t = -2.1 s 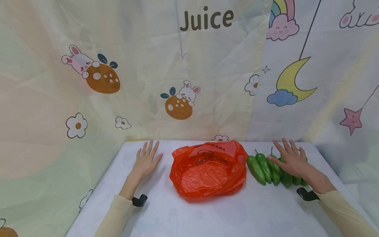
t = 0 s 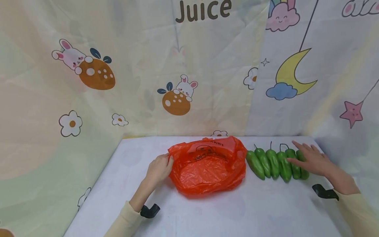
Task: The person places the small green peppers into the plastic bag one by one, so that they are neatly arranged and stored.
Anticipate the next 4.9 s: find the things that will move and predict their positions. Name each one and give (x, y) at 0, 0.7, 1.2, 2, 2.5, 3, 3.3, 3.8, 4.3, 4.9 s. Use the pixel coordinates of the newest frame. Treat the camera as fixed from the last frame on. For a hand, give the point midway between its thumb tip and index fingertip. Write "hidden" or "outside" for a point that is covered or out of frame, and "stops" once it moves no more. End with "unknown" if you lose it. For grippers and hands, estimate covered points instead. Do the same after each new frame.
small green pepper: (303, 165) (303, 165) (303, 164) (306, 164) (305, 164) (306, 163) (307, 162) (306, 157) (298, 151) (283, 144)
right hand: (294, 151) (299, 158) (300, 161) (303, 165) (304, 166) (304, 165) (305, 162) (303, 158) (294, 152) (276, 146)

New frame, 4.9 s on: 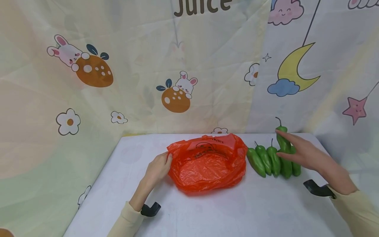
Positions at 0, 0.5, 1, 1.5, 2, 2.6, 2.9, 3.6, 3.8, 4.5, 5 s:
small green pepper: (284, 142) (266, 141) (250, 140) (230, 144) (217, 150) (210, 160) (209, 161) (203, 162) stops
right hand: (278, 144) (259, 144) (245, 145) (225, 152) (213, 158) (206, 167) (205, 168) (199, 167) (199, 167) (197, 167) (197, 165)

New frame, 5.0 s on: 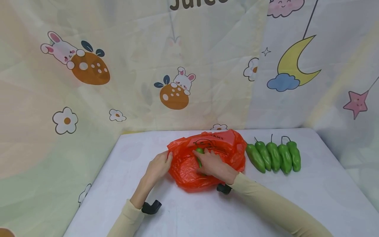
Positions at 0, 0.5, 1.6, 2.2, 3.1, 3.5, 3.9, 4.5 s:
right hand: (196, 162) (197, 161) (209, 162) (223, 162) (245, 153) (257, 150) (267, 151) (282, 151)

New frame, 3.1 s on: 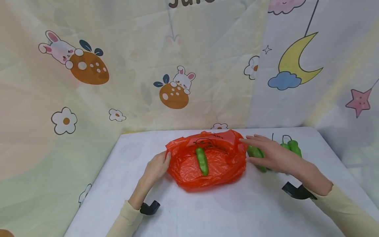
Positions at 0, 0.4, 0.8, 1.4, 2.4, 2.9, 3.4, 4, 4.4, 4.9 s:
small green pepper: (296, 153) (296, 153) (296, 153) (296, 153) (296, 153) (297, 155) (297, 155) (299, 155) (301, 154) (304, 153)
right hand: (245, 153) (257, 150) (268, 151) (283, 150) (295, 156) (296, 157) (296, 156) (296, 157) (298, 156) (300, 156)

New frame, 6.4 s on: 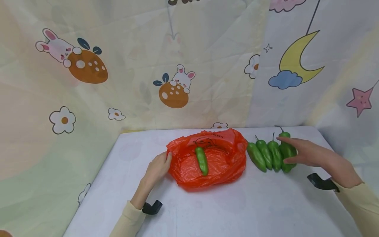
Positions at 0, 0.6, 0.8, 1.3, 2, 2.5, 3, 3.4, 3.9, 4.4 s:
small green pepper: (288, 148) (277, 146) (274, 145) (265, 145) (245, 145) (231, 148) (226, 151) (222, 155) (218, 158) (214, 159)
right hand: (283, 152) (272, 151) (268, 151) (259, 152) (239, 153) (226, 154) (221, 157) (217, 159) (215, 163) (211, 163)

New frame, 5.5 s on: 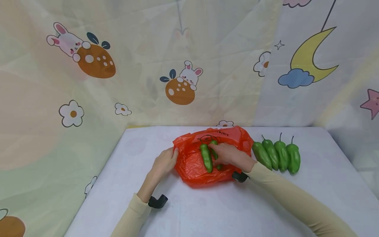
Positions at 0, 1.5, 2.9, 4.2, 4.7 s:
right hand: (212, 156) (211, 156) (218, 155) (233, 152) (243, 151)

